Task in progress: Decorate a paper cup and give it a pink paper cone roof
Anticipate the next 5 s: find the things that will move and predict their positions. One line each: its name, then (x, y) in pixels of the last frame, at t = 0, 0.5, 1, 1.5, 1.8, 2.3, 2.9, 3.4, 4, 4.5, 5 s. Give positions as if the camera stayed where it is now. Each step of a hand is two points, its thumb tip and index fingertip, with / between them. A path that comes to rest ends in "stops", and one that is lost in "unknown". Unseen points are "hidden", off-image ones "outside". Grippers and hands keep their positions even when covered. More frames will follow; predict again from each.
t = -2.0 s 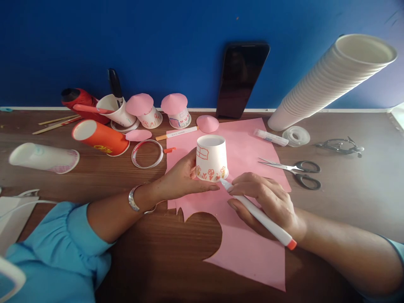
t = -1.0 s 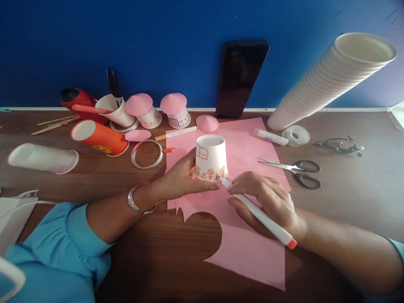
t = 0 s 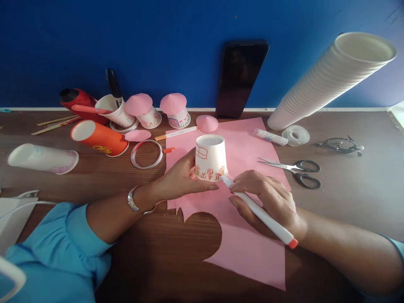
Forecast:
white marker with orange-red end: (259, 212) (258, 214) (261, 218) (255, 217) (253, 217) (269, 219) (256, 184) (250, 187) (273, 225) (260, 215) (263, 213)
right hand: (234, 194)/(232, 194) (233, 197)/(231, 198) (234, 201)/(233, 201) (230, 200)/(228, 199) (228, 199)/(228, 199) (240, 204)/(236, 199) (237, 175)/(234, 174) (231, 180)/(229, 179) (239, 206)/(229, 197) (232, 198)/(234, 196) (235, 194)/(236, 193)

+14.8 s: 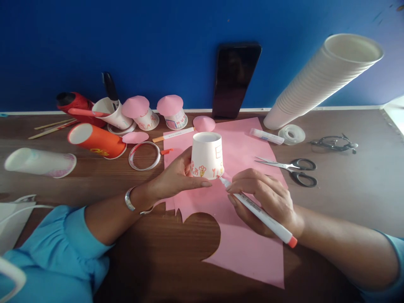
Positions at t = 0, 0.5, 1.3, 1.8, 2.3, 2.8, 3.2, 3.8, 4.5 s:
white paper cup with flower drawings: (207, 157) (208, 158) (209, 159) (209, 159) (209, 159) (209, 160) (209, 160) (208, 159) (217, 164)
white marker with orange-red end: (258, 212) (256, 218) (251, 214) (252, 218) (250, 218) (250, 217) (249, 219) (257, 164) (255, 164)
left hand: (217, 184)/(213, 155) (218, 186)/(212, 155) (220, 188)/(212, 156) (220, 187)/(210, 157) (219, 189)/(212, 156) (219, 191)/(210, 156) (218, 192)/(209, 157) (214, 191)/(211, 153) (213, 190)/(222, 158)
right hand: (235, 191)/(228, 193) (233, 197)/(226, 199) (230, 195)/(223, 194) (231, 198)/(224, 199) (229, 199)/(221, 200) (229, 199)/(221, 197) (230, 202)/(221, 201) (233, 171)/(239, 152) (226, 182)/(238, 156)

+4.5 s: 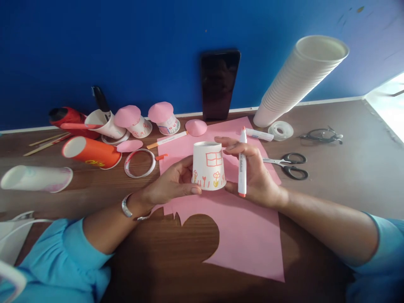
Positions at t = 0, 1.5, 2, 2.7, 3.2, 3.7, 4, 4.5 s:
white paper cup with flower drawings: (208, 166) (208, 171) (206, 168) (202, 166) (202, 172) stops
white marker with orange-red end: (243, 163) (234, 169) (236, 164) (238, 172) (231, 179) (257, 229) (252, 210) (249, 212)
left hand: (206, 191)/(214, 159) (213, 200)/(203, 149) (210, 196)/(199, 147) (210, 200)/(200, 144) (210, 192)/(206, 152) (211, 190)/(204, 150) (209, 186)/(203, 149) (211, 188)/(207, 151)
right hand: (218, 182)/(226, 156) (212, 185)/(214, 162) (214, 186)/(221, 149) (227, 172)/(222, 174) (222, 179)/(216, 180) (230, 217)/(218, 212) (228, 200)/(223, 200) (226, 198)/(220, 199)

